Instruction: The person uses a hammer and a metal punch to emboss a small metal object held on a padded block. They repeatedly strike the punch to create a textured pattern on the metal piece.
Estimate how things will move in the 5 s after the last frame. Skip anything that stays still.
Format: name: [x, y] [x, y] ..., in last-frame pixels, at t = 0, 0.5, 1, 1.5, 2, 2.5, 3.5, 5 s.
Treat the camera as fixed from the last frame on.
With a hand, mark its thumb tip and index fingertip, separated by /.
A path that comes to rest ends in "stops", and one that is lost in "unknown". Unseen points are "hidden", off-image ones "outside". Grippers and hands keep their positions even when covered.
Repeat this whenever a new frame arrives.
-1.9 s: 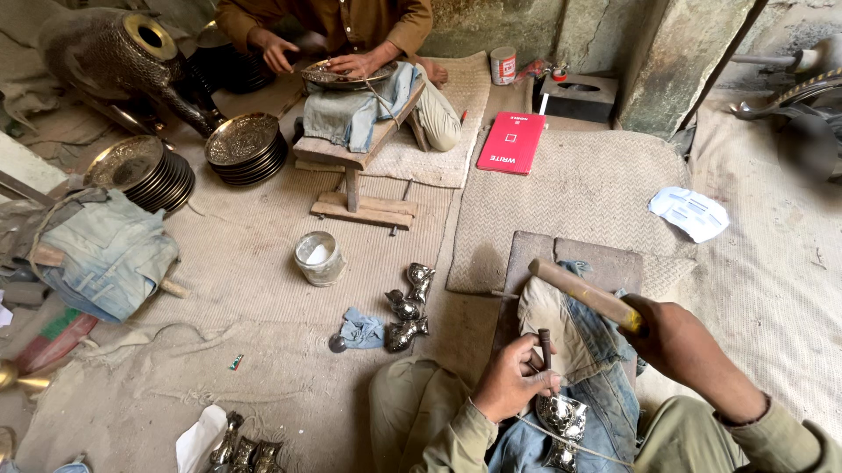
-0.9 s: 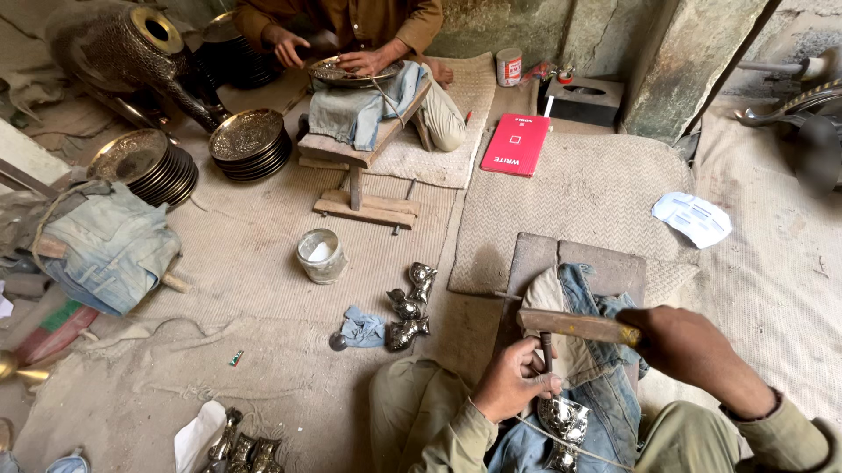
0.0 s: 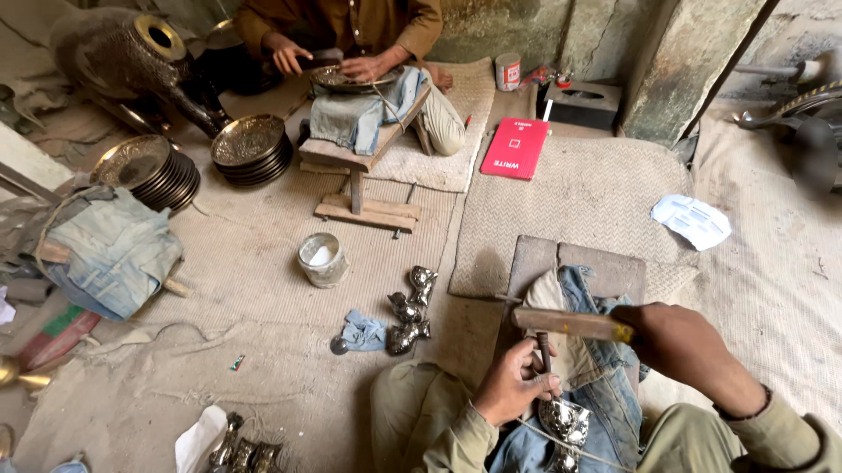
wooden mallet stick with yellow tape: [576, 325] [585, 325] [575, 325] [578, 319] [586, 297] [577, 329] [575, 334] [595, 281]

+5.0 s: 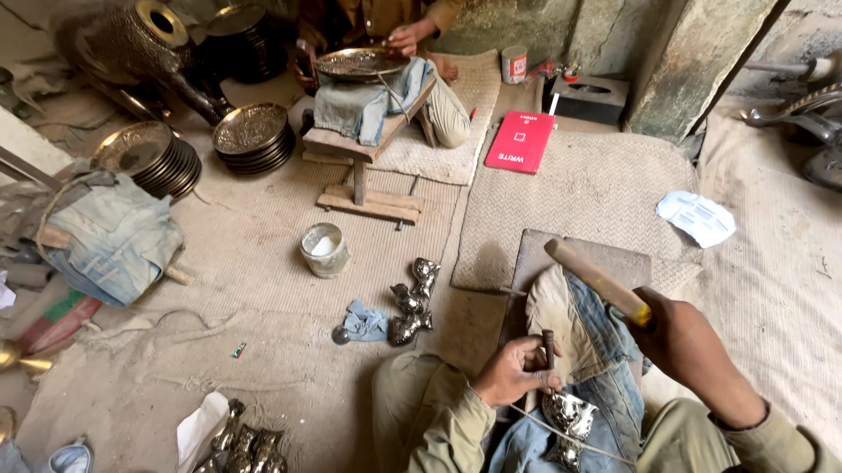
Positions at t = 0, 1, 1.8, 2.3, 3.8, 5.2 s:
wooden mallet stick with yellow tape: [600, 282] [601, 335] [517, 413] [561, 354] [598, 437] [687, 454]
metal punch: [549, 353] [524, 376] hidden hidden [542, 414] [561, 420]
left hand: [556, 382]/[559, 359] [536, 395]/[529, 381] outside outside [563, 427]/[551, 410] [583, 417]/[578, 402]
right hand: [627, 326]/[622, 303] [616, 375]/[619, 355] [561, 444]/[551, 402] [551, 416]/[564, 382] outside/[632, 446] outside/[726, 449]

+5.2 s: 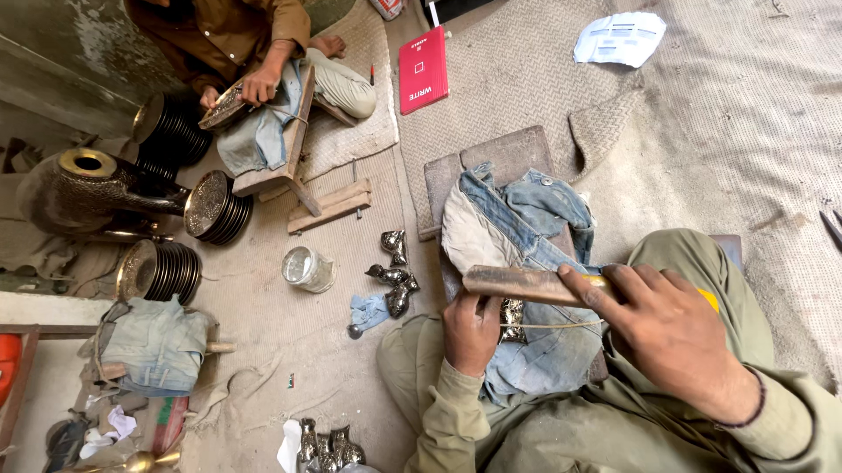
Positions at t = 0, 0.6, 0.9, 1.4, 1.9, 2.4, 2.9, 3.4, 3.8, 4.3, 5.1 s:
wooden mallet stick with yellow tape: [553, 286] [551, 284] [548, 287] [553, 291] [575, 277] [566, 271] [562, 282] [573, 282] [594, 300] [591, 276] [574, 280]
metal punch: [482, 306] [484, 306] [482, 307] [482, 309] [496, 288] [497, 286] [490, 297] [494, 291] [471, 287] [507, 285] [508, 287]
left hand: [499, 294]/[490, 284] [501, 293]/[491, 286] [498, 292]/[491, 278] [502, 294]/[492, 278] [507, 290]/[501, 271] [510, 288]/[501, 280] [505, 288]/[501, 274] [508, 288]/[502, 271] [493, 287]/[484, 271] [513, 295]/[513, 273] [513, 295]/[510, 276]
right hand: [616, 320]/[568, 268] [614, 316]/[566, 265] [611, 314]/[570, 264] [610, 318]/[579, 264] [621, 309]/[601, 256] [623, 308]/[590, 258] [626, 306]/[594, 260] [630, 312]/[601, 264] [635, 326]/[625, 271] [600, 309]/[600, 280] [620, 318]/[608, 277]

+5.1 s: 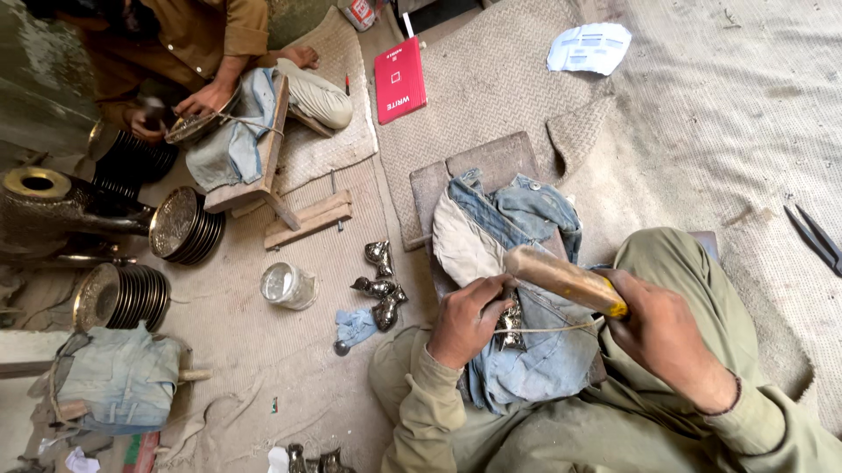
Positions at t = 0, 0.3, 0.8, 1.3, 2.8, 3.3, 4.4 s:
wooden mallet stick with yellow tape: [567, 280] [556, 281] [556, 281] [579, 277] [546, 271] [549, 273] [578, 282]
right hand: [614, 315]/[600, 275] [616, 311]/[603, 278] [612, 304]/[595, 271] [601, 305]/[595, 278] [605, 290]/[588, 258] [601, 294]/[581, 254] [614, 311]/[605, 280]

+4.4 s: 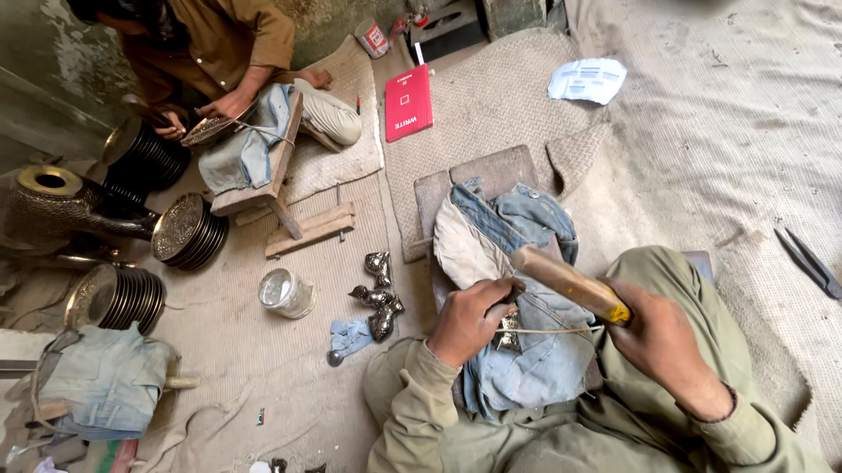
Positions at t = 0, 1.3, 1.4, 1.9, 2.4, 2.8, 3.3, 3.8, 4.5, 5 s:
wooden mallet stick with yellow tape: [571, 285] [560, 288] [577, 285] [559, 294] [560, 296] [569, 293] [564, 274] [561, 242] [560, 219] [546, 236]
metal punch: [510, 294] [506, 299] [511, 295] [506, 302] [506, 301] [494, 288] [476, 270] [496, 257] [506, 255] [507, 256]
left hand: [512, 306]/[512, 283] [513, 309]/[511, 284] [512, 308]/[512, 283] [511, 306]/[512, 285] [513, 304]/[511, 287] [497, 293]/[496, 281] [494, 277]/[484, 261] [509, 276]/[499, 252] [512, 275]/[508, 245] [510, 278]/[504, 251]
right hand: [605, 315]/[597, 283] [610, 321]/[597, 279] [612, 319]/[599, 279] [614, 320]/[593, 282] [614, 323]/[598, 283] [616, 330]/[610, 297] [575, 320]/[583, 288] [567, 275]/[571, 252] [585, 259]/[573, 237] [591, 255]/[575, 227]

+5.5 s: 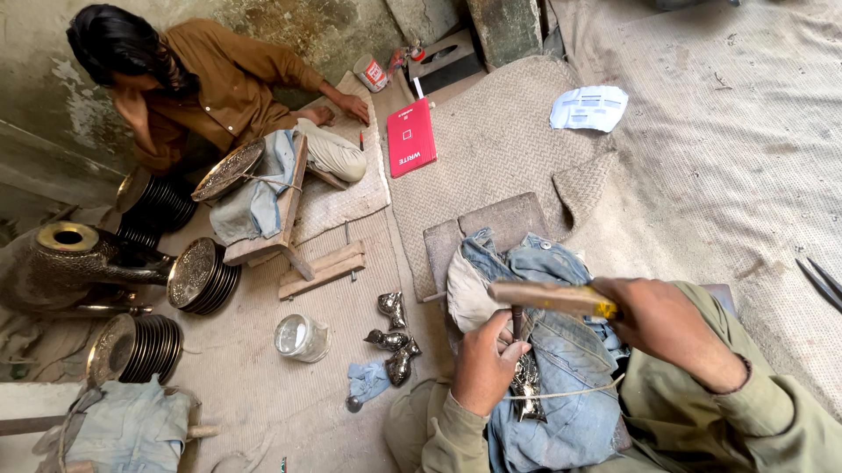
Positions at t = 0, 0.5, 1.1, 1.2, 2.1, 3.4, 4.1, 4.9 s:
wooden mallet stick with yellow tape: [556, 298] [563, 278] [559, 287] [555, 307] [561, 296] [536, 280] [536, 300] [535, 303]
metal punch: [518, 325] [518, 327] [518, 330] [518, 332] [519, 333] [504, 331] stops
left hand: [528, 346]/[520, 318] [528, 347]/[519, 322] [529, 349]/[519, 326] [529, 349]/[519, 326] [527, 355]/[520, 329] [521, 349]/[506, 326] [519, 351]/[507, 332] [520, 353]/[510, 335]
right hand: [605, 314]/[588, 286] [603, 315]/[585, 283] [604, 319]/[589, 296] [608, 320]/[586, 293] [608, 327]/[585, 297] [604, 311]/[553, 265] stops

